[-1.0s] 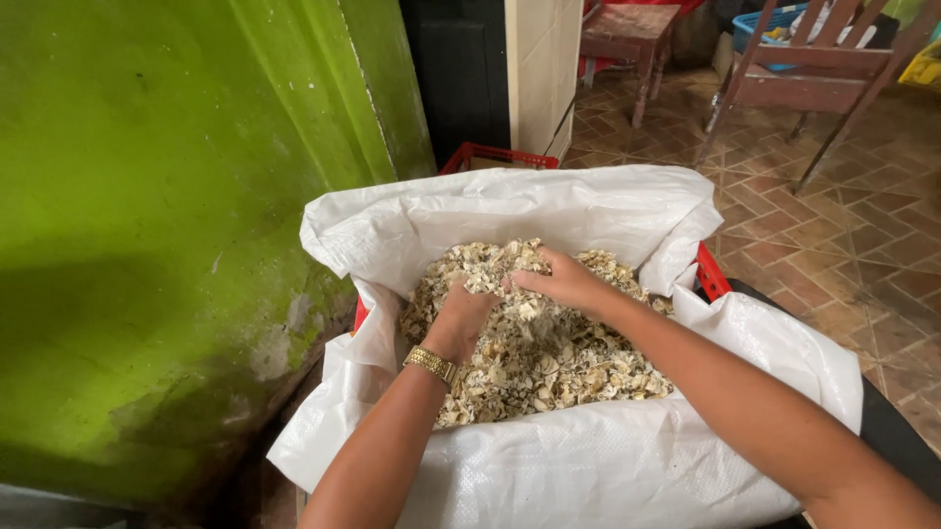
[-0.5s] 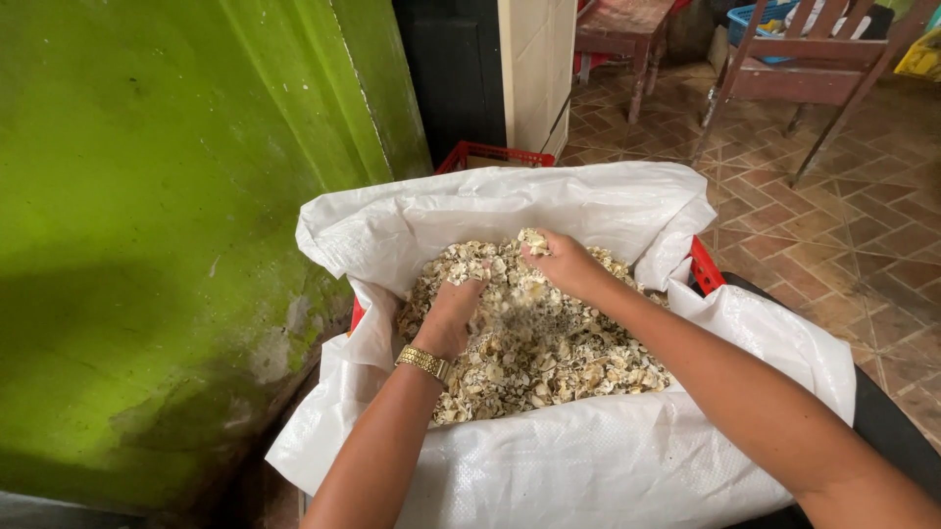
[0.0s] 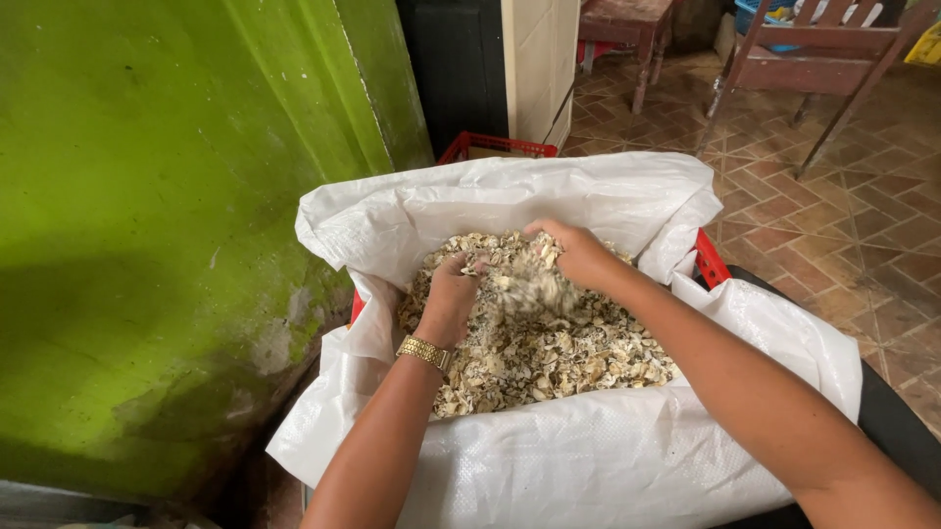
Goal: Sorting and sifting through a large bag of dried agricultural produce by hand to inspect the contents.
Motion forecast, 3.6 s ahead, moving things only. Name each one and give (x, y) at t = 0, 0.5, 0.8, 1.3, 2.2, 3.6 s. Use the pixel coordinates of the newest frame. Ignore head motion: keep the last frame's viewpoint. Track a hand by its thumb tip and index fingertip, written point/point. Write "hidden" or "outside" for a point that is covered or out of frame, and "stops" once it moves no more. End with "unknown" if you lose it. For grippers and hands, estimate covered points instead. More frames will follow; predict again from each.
left hand: (482, 265)/(466, 256) (490, 279)/(479, 253) (481, 262)/(464, 263) (477, 259)/(489, 273) (479, 305)/(485, 290) (440, 313)/(443, 301)
right hand: (571, 266)/(525, 236) (550, 260)/(533, 252) (539, 251)/(544, 249) (537, 259)/(538, 265) (572, 286)/(590, 285) (684, 329)/(658, 270)

